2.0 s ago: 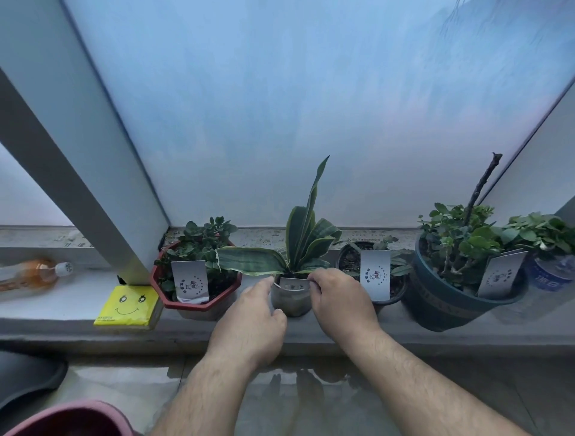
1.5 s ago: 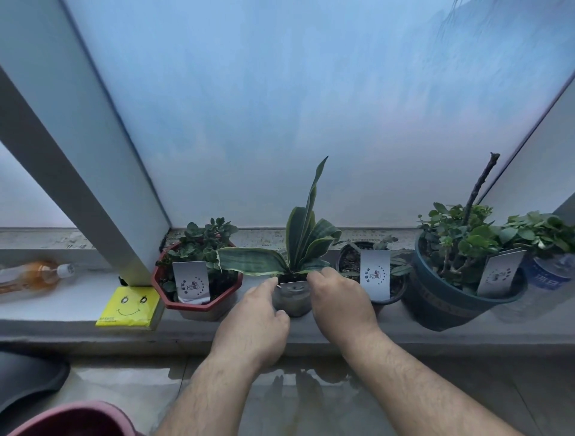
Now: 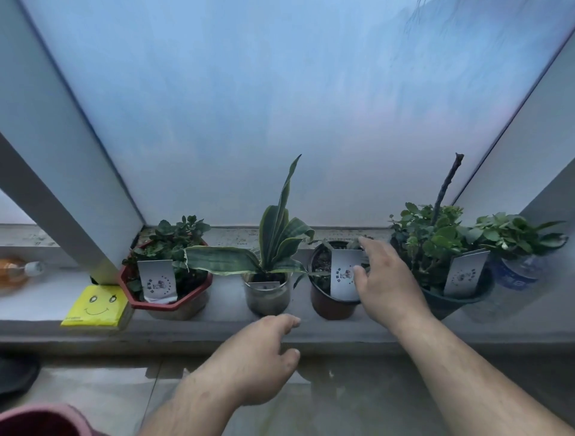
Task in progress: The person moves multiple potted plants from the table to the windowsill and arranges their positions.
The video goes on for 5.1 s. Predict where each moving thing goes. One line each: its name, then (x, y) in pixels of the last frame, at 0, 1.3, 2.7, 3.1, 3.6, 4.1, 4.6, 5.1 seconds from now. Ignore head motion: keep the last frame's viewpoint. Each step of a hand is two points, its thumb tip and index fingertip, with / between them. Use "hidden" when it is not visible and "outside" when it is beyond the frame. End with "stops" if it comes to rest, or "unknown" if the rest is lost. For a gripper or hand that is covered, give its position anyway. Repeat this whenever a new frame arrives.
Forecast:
white printed plant label card: (465, 273) (465, 273) (472, 275) (472, 277) (477, 278) (480, 273) stops
left hand: (298, 344)/(302, 310) (303, 335)/(306, 302) (362, 317)/(370, 284) (367, 325)/(377, 293) (370, 327)/(380, 295) (374, 326)/(381, 294) (447, 326)/(432, 279) (439, 324)/(425, 274)
right hand: (357, 261)/(360, 234) (373, 256)/(362, 241) (490, 252)/(477, 247) (498, 255)/(481, 253) (501, 256)/(481, 252) (523, 271)/(508, 259) (488, 285)/(478, 284) (485, 286)/(480, 286)

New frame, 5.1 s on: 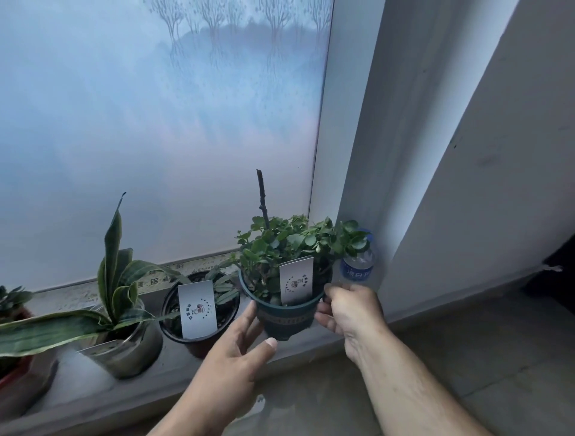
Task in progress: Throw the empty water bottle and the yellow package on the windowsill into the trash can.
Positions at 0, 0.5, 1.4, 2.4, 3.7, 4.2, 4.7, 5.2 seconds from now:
clear water bottle with blue cap and label: (357, 265) (347, 271) hidden outside outside stops
teal pot with leafy plant: (284, 297) (268, 282) (268, 282) (268, 282) hidden hidden hidden hidden
left hand: (272, 342)/(258, 293) (233, 400)/(234, 353) (59, 325)/(53, 284) outside outside outside outside outside
right hand: (328, 286)/(324, 287) (348, 258)/(354, 222) unknown

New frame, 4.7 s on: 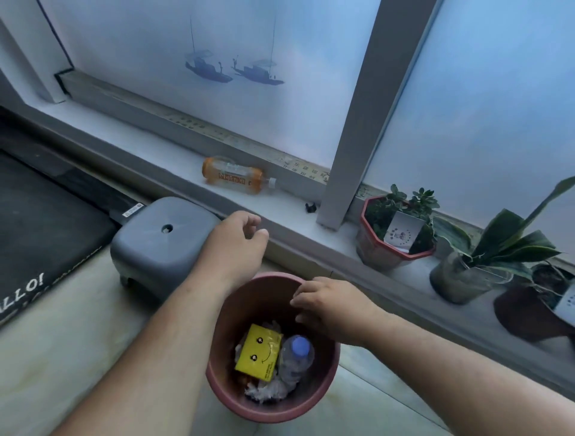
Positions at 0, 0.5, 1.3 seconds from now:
dark pink trash can: (272, 348) (271, 346) (308, 278)
left hand: (263, 227)/(261, 217) (228, 293)/(231, 296) (277, 267)/(281, 252)
right hand: (298, 318)/(292, 307) (339, 346)/(336, 342) (355, 284)/(345, 283)

